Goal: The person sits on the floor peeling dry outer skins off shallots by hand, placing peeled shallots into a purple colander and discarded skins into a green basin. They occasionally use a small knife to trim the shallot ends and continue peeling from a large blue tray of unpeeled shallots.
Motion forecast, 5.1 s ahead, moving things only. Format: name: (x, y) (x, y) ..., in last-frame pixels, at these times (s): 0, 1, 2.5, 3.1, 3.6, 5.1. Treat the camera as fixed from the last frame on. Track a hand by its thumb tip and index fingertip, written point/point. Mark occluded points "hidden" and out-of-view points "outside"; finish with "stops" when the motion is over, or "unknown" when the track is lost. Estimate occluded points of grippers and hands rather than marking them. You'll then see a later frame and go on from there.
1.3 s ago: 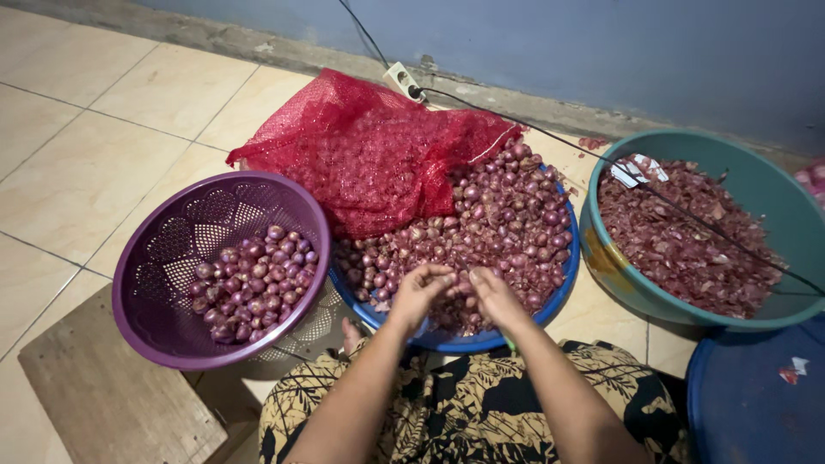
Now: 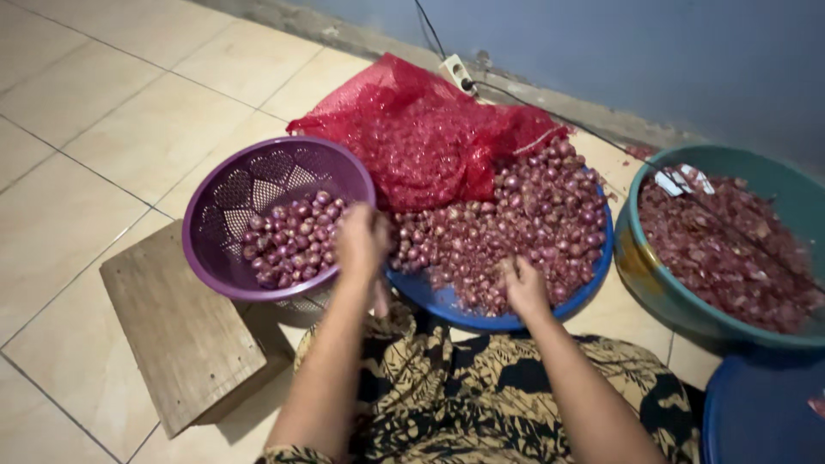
purple shallot: hidden (489, 265) (484, 258) (489, 264) (463, 266) (489, 265)
left hand: (384, 220)/(378, 218) (486, 260)/(490, 253) (480, 256)/(476, 246) (490, 265)/(487, 256) (479, 260)/(473, 259) (490, 267)/(493, 263)
right hand: (500, 253)/(493, 258) (485, 273)/(493, 261) (495, 271)/(493, 252) (508, 263)/(503, 252) (505, 284)/(508, 282) (489, 261)/(492, 252)

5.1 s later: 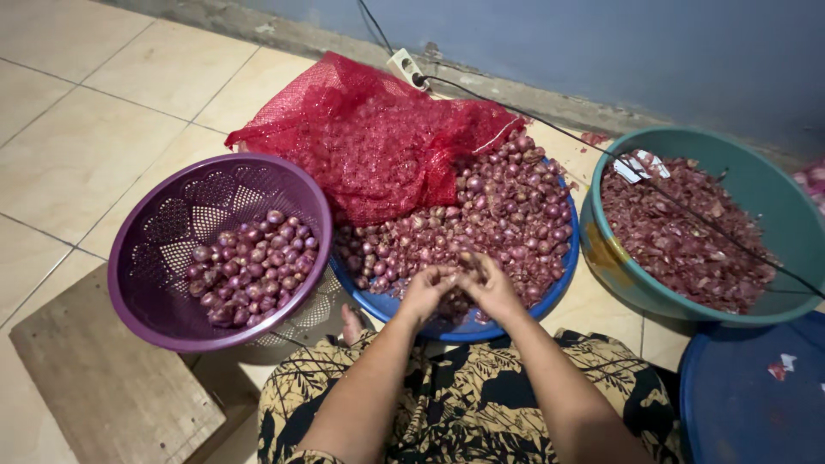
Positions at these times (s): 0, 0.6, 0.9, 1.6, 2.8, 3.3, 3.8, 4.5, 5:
small knife with green handle: hidden (486, 299) (482, 294) (478, 296) (489, 315) (485, 314) (482, 314) (487, 277) (485, 282)
left hand: (458, 274)/(461, 268) (452, 268)/(455, 258) (448, 264)/(450, 252) (445, 263)/(449, 250) (463, 274)/(462, 266) (452, 264)/(460, 264) (451, 258)/(458, 274) (418, 267)/(424, 262) (457, 270)/(456, 268)
right hand: (457, 269)/(459, 259) (474, 269)/(464, 263) (475, 270)/(464, 262) (468, 272)/(458, 260) (471, 270)/(465, 270) (466, 276)/(459, 261) (460, 268)/(453, 264) (468, 267)/(462, 261) (457, 283)/(456, 263)

